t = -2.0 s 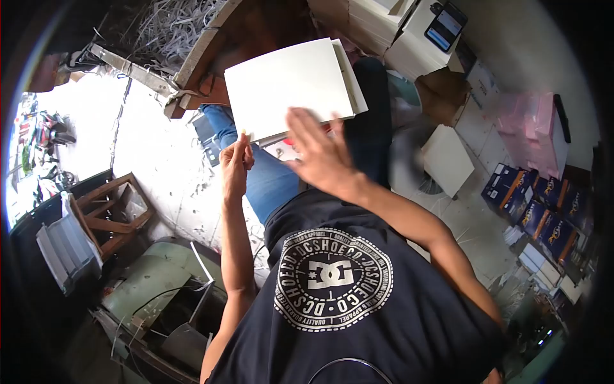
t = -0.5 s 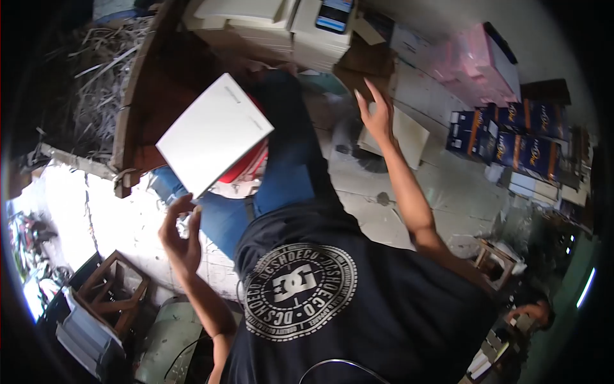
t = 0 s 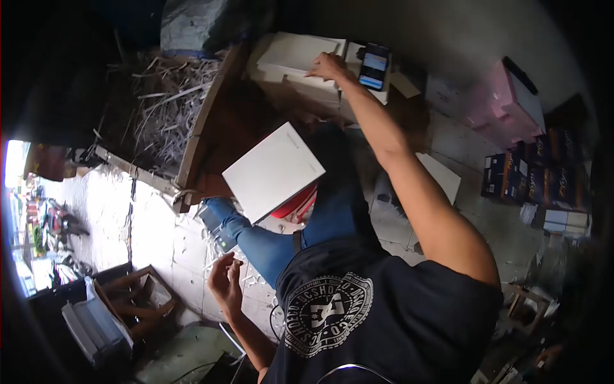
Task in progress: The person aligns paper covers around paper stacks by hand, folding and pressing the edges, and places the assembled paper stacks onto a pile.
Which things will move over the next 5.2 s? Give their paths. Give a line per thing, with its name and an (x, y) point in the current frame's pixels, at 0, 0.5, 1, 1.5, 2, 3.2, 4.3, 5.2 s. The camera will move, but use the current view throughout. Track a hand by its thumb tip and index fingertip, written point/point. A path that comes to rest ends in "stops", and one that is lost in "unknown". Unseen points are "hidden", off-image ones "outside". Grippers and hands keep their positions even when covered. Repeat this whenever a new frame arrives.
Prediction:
cream folded paper cover: (293, 56) (289, 63) (269, 236) (254, 243) (225, 248) (243, 186) (254, 184) (261, 179)
left hand: (234, 261)/(231, 254) (264, 179)/(255, 158) (269, 240)/(267, 235) (267, 215)/(261, 199) (258, 195)/(250, 188) (252, 227)/(244, 226) (248, 219)/(252, 226) (249, 219)/(252, 224)
right hand: (304, 76)/(315, 64) (305, 67)/(300, 65) (278, 209)/(268, 192) (281, 203)/(275, 199) (293, 187)/(292, 187) (309, 163)/(310, 160) (305, 165)/(317, 165) (267, 241)/(255, 209)

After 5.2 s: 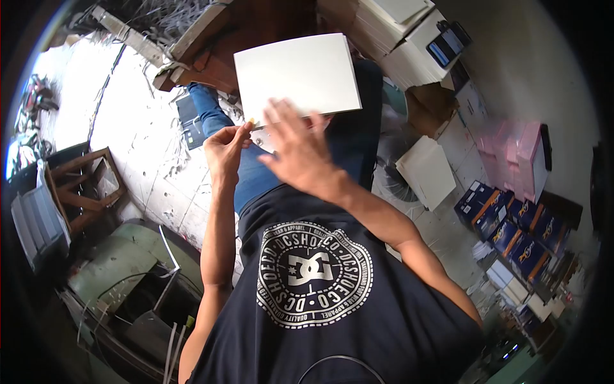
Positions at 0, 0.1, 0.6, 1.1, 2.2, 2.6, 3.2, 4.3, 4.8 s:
white paper stack with printed heading: hidden hidden (307, 86) (293, 65) (292, 118) stops
cream folded paper cover: hidden hidden hidden hidden (311, 119) (278, 161) (397, 40) (303, 73) (303, 73)
left hand: (249, 123)/(248, 130) (247, 124)/(248, 130) (252, 140)/(259, 145) (229, 93)/(233, 96) (268, 132)/(271, 118) (272, 121)/(272, 104) (130, 6)/(122, 5) (252, 97)/(242, 120) (255, 98)/(245, 117)
right hand: (262, 159)/(266, 113) (267, 162)/(267, 123) (283, 125)/(273, 103) (314, 157)/(310, 160) (331, 121)/(349, 58) (294, 121)/(289, 116) (483, 146)/(474, 128) (347, 88)/(361, 95) (352, 92)/(369, 96)

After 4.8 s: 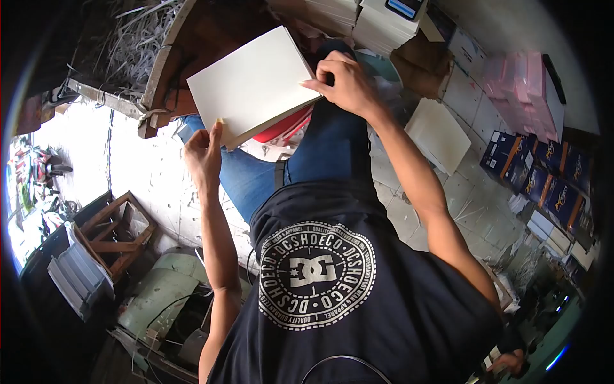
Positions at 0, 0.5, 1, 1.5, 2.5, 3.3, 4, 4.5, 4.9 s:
white paper stack with printed heading: (264, 128) (264, 128) (264, 128) (264, 128) (264, 128) (264, 128) (264, 128) (264, 128) (255, 94)
left hand: (218, 123)/(218, 141) (217, 123)/(215, 143) (217, 121)/(214, 142) (215, 122)/(214, 143) (217, 123)/(219, 140) (217, 122)/(220, 136) (217, 135)/(218, 141) stops
right hand: (306, 83)/(327, 80) (307, 104)/(323, 90) (307, 104)/(321, 93) (306, 105)/(322, 94) (307, 99)/(297, 89) (308, 98)/(298, 87) (306, 98)/(295, 87) (307, 105)/(297, 88) (235, 173)/(222, 132)

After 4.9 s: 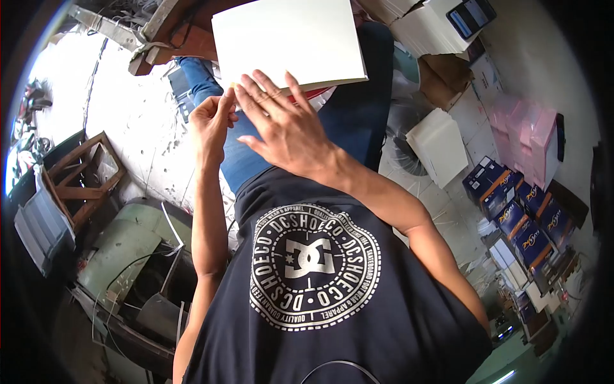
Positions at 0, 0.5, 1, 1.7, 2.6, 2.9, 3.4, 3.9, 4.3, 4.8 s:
white paper stack with printed heading: (293, 53) (292, 53) (284, 56) (310, 119) (383, 156) (517, 168) (444, 148) stops
cream folded paper cover: (288, 43) (288, 41) (279, 44) (311, 120) (418, 182) (534, 189) (482, 174) hidden hidden hidden
cream folded paper cover: hidden hidden hidden hidden hidden hidden outside outside outside (255, 182)
left hand: (230, 90)/(234, 106) (229, 90)/(230, 109) (217, 93)/(222, 116) (202, 108)/(211, 87) (424, 232)/(383, 59) (179, 33)/(172, 10) (133, 107)/(126, 87) (135, 183)/(130, 167) (275, 17)/(290, 6) (261, 115)/(237, 67)
right hand: (246, 140)/(245, 86) (249, 131)/(250, 86) (328, 107)/(345, 53) (409, 154)/(415, 122) (453, 212)/(457, 188) (513, 208)/(523, 202) (527, 151)/(542, 152) outside (346, 89)/(337, 46) (312, 103)/(301, 87)

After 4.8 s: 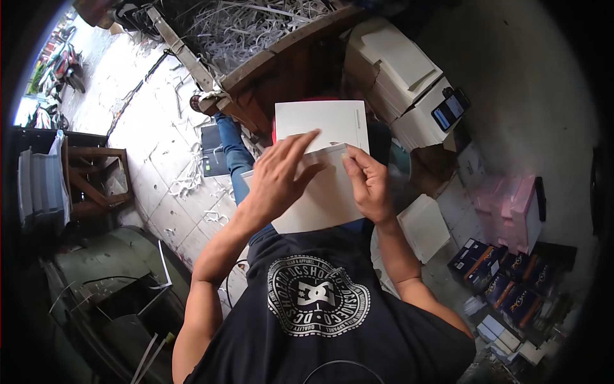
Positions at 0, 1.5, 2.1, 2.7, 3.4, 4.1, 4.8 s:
white paper stack with printed heading: (321, 123) (321, 123) (321, 123) (321, 123) (321, 123) (321, 123) (309, 136)
cream folded paper cover: (312, 192) (325, 125) (319, 131) (319, 131) (321, 133) (319, 134) (309, 136)
left hand: (321, 160)/(317, 133) (278, 174)/(273, 167) (277, 169)/(276, 165) (278, 168)/(275, 165) (279, 163)/(277, 167) (279, 164)/(276, 168) (270, 184)/(275, 179)
right hand: (343, 162)/(338, 153) (372, 151)/(372, 148) (363, 150)/(365, 149) (361, 147)/(363, 146) (361, 149)/(369, 155) (325, 164)/(342, 137) (308, 163)/(302, 143)

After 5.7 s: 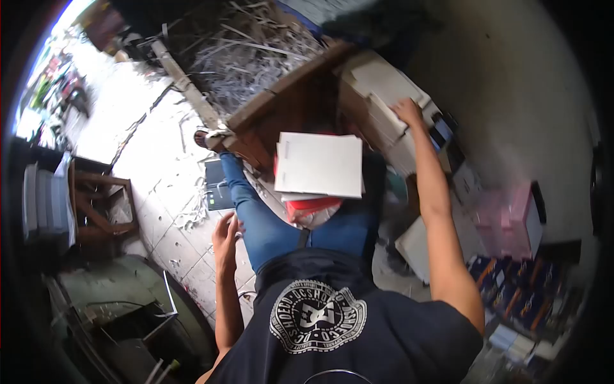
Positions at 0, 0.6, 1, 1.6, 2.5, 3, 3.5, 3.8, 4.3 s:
cream folded paper cover: (386, 101) (376, 86) (322, 186) (279, 222) (321, 150) (323, 163) stops
left hand: (236, 219)/(236, 214) (377, 135)/(370, 125) (304, 191)/(305, 186) (327, 202)/(325, 187) (285, 161)/(284, 158) (294, 167)/(278, 179) (294, 168)/(279, 179) (295, 169)/(281, 177) (286, 170)/(277, 179)
right hand: (390, 106)/(399, 102) (398, 100)/(400, 97) (353, 189)/(379, 142) (336, 194)/(329, 191) (359, 173)/(363, 183) (356, 178)/(363, 182) (355, 179)/(364, 183) (360, 185)/(372, 195) (354, 190)/(353, 201)

